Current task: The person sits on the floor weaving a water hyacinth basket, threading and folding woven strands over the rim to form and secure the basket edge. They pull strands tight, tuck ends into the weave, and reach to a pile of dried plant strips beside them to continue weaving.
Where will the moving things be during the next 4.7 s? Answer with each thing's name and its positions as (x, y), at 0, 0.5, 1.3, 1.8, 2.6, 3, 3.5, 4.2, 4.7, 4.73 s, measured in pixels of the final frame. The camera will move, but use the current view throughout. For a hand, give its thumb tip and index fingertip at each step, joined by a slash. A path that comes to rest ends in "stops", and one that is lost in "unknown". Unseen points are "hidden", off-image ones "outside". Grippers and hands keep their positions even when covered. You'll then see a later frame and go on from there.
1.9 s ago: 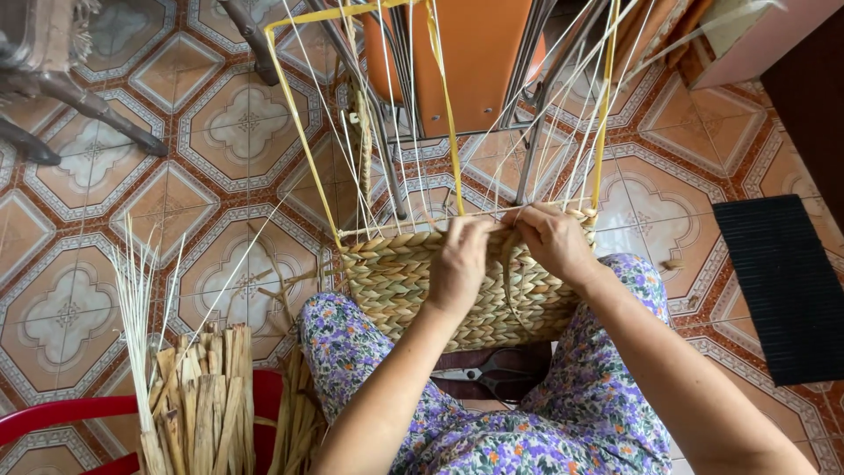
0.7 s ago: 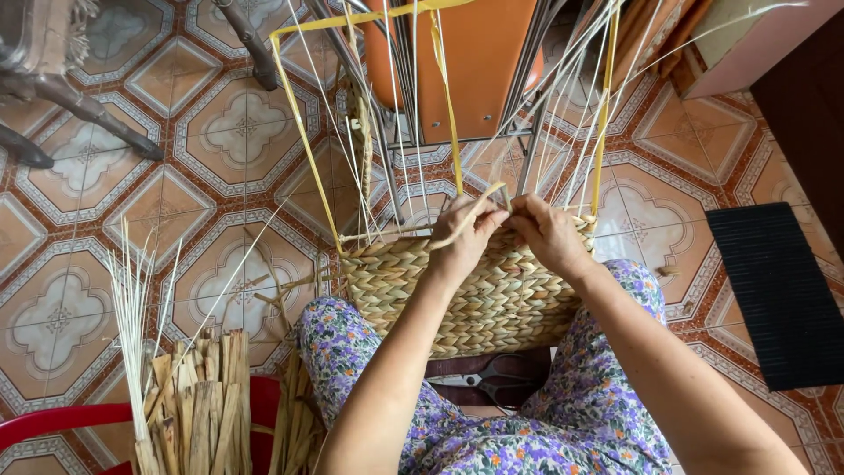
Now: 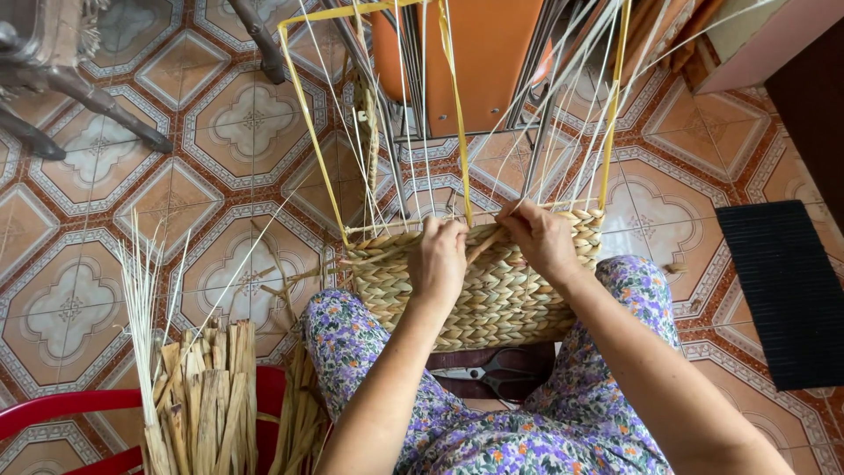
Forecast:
short water hyacinth strand: (485, 244) (478, 232) (464, 271) (473, 230) (476, 252) stops
dried water hyacinth strip: hidden hidden hidden hidden hidden (292, 383) (243, 313) hidden hidden hidden
long water hyacinth strand: hidden hidden hidden hidden hidden hidden hidden (273, 395) (290, 361) (294, 366)
left hand: (467, 234)/(461, 233) (470, 239)/(469, 236) (485, 230)/(491, 225) (470, 232)/(460, 220) (343, 287)/(345, 279) (289, 350)/(297, 352) (239, 303)/(249, 291) (284, 370)/(277, 382) (315, 339)/(318, 337) (327, 340)/(329, 339)
right hand: (505, 221)/(503, 217) (494, 232)/(491, 218) (497, 218)/(495, 210) (493, 222)/(491, 217) (539, 240)/(535, 230) (555, 265)/(550, 259) (560, 268)/(552, 263) (554, 267)/(547, 261) (437, 307)/(425, 290) (421, 313)/(409, 290)

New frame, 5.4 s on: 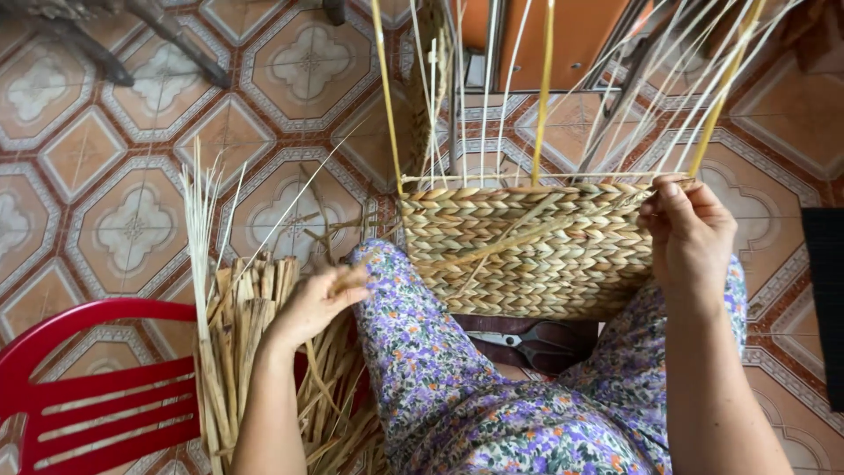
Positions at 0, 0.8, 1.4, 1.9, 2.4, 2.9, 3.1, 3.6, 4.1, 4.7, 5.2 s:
short water hyacinth strand: (512, 231) (512, 231) (512, 231) (512, 231) (512, 231) (512, 231) (547, 221) (543, 214) (551, 196) hidden hidden
long water hyacinth strand: (481, 251) (450, 295) (462, 255) (447, 252) (452, 253) (441, 258) (448, 266) (430, 264) stops
left hand: (366, 287)/(365, 281) (554, 242)/(566, 227) (420, 266)/(422, 269) (545, 252)/(537, 230) (548, 244)/(546, 243) (532, 220)/(535, 235) (546, 230)/(549, 239) (541, 233)/(544, 218) (547, 192)/(543, 191) (547, 201)/(541, 192) (518, 201)/(519, 201)
right hand: (667, 184)/(658, 183) (585, 238)/(582, 210) (601, 221)/(600, 210) (575, 229)/(575, 236) (580, 227)/(583, 244) (594, 236)/(610, 211) (579, 223)/(576, 218) (557, 227)/(548, 222) (573, 202)/(575, 203) (567, 197)/(572, 198) (540, 200)/(542, 190)

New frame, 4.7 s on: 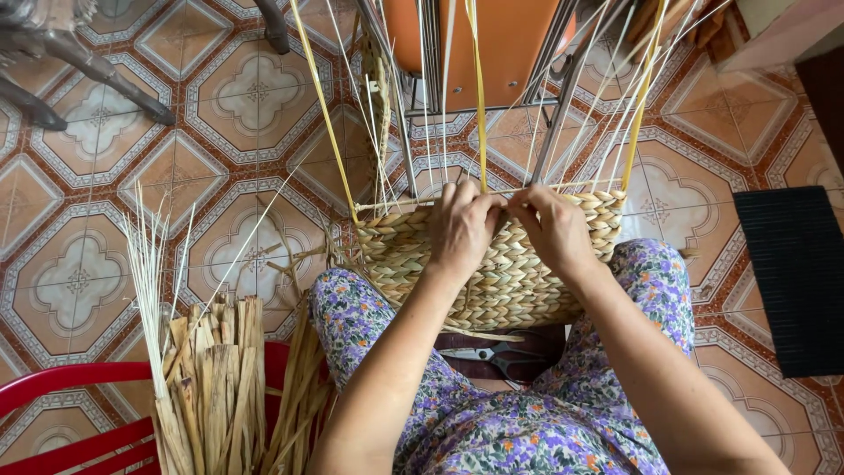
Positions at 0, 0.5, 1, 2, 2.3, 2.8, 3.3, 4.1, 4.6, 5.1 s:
long water hyacinth strand: (386, 284) (388, 288) (384, 261) (380, 266) (380, 269) (381, 270) (379, 265) (383, 272) stops
left hand: (497, 210)/(491, 203) (470, 213)/(471, 214) (469, 219)/(464, 202) (480, 203)/(474, 193) (488, 197)/(482, 192) (471, 203)/(471, 208) (467, 204)/(471, 216) (472, 211)/(467, 199) (474, 210)/(470, 205) (474, 207)/(470, 215)
right hand: (514, 207)/(519, 206) (489, 212)/(490, 202) (495, 197)/(498, 193) (501, 212)/(502, 210) (493, 199)/(500, 183) (491, 200)/(505, 197) (488, 191)/(497, 194) (489, 204)/(493, 202) stops

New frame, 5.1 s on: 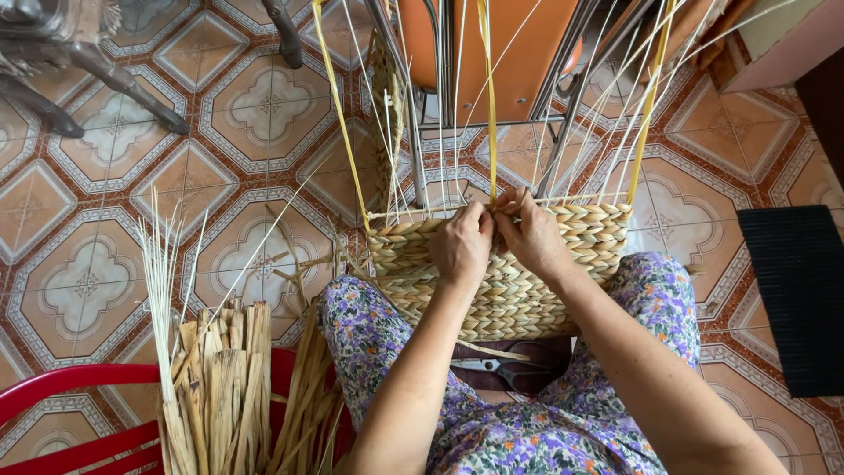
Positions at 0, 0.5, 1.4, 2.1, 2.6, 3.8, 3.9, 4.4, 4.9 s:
long water hyacinth strand: (393, 274) (393, 271) (394, 272) (397, 264) (395, 268) (388, 232) (393, 213) (399, 209) (405, 187)
left hand: (484, 211)/(480, 219) (484, 214)/(482, 208) (484, 212)/(484, 208) (439, 228)/(445, 234) (428, 225)/(423, 227) (477, 229)/(462, 222) (465, 227)/(456, 211) (460, 205)/(464, 196) (438, 182)/(456, 192)
right hand: (500, 211)/(504, 205) (505, 212)/(502, 210) (503, 210)/(503, 204) (542, 200)/(536, 195) (508, 214)/(506, 206) (476, 208)/(478, 199) (480, 206)/(481, 196) (485, 207)/(485, 198) (485, 209)/(487, 200)

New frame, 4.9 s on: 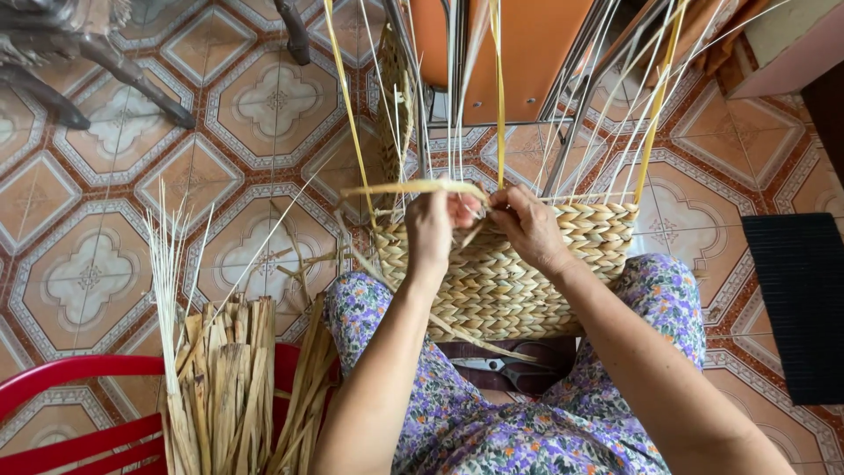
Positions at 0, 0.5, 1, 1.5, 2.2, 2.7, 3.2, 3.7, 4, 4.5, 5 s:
long water hyacinth strand: (415, 187) (447, 253) (525, 172) (474, 188) (483, 205) (428, 230) (462, 229) (465, 229) (460, 236) (425, 236) (437, 211)
left hand: (450, 183)/(467, 193) (473, 214)/(473, 204) (464, 194)/(484, 164) (459, 212)/(440, 202) (467, 222)/(460, 206) (389, 214)/(413, 229) (477, 248)/(461, 232) (461, 229)/(448, 222) (444, 235)/(436, 224) (477, 260)/(467, 250) (434, 222)/(418, 221)
right hand: (495, 212)/(497, 203) (493, 206)/(496, 201) (492, 209)/(492, 205) (492, 217)/(478, 204) (488, 209)/(483, 208) (480, 218)/(479, 212) (488, 208)/(491, 206) (487, 210)/(489, 207) (490, 204)/(493, 203) (493, 204)/(494, 203) (468, 218)/(468, 211)

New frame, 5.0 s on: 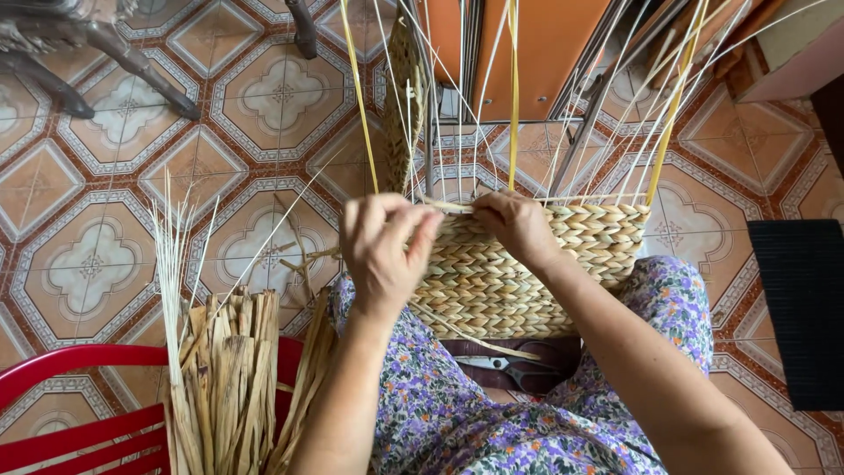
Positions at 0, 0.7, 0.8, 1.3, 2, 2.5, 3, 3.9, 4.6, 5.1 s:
long water hyacinth strand: (446, 206) (454, 215) (459, 214) (437, 226) (437, 226) (437, 226) (437, 226) (461, 214) (477, 220) (468, 214)
pale dried water hyacinth strip: hidden hidden hidden hidden (301, 345) (256, 270) (423, 275) (359, 290) (387, 247) (385, 251)
left hand: (444, 216)/(428, 215) (479, 224)/(478, 213) (462, 218)/(456, 206) (410, 252)/(400, 236) (302, 326)/(302, 324) (261, 281)/(269, 278) (359, 271)/(355, 255) (453, 219)/(454, 213) (478, 215)/(472, 210) (457, 233)/(461, 209)
right hand: (477, 213)/(477, 207) (483, 208)/(481, 203) (483, 211)/(480, 207) (512, 219)/(506, 216) (498, 333)/(498, 320) (505, 332)/(501, 324) (506, 317)/(505, 313) (490, 211)/(493, 194) (495, 238)/(499, 232) (487, 191)/(493, 189)

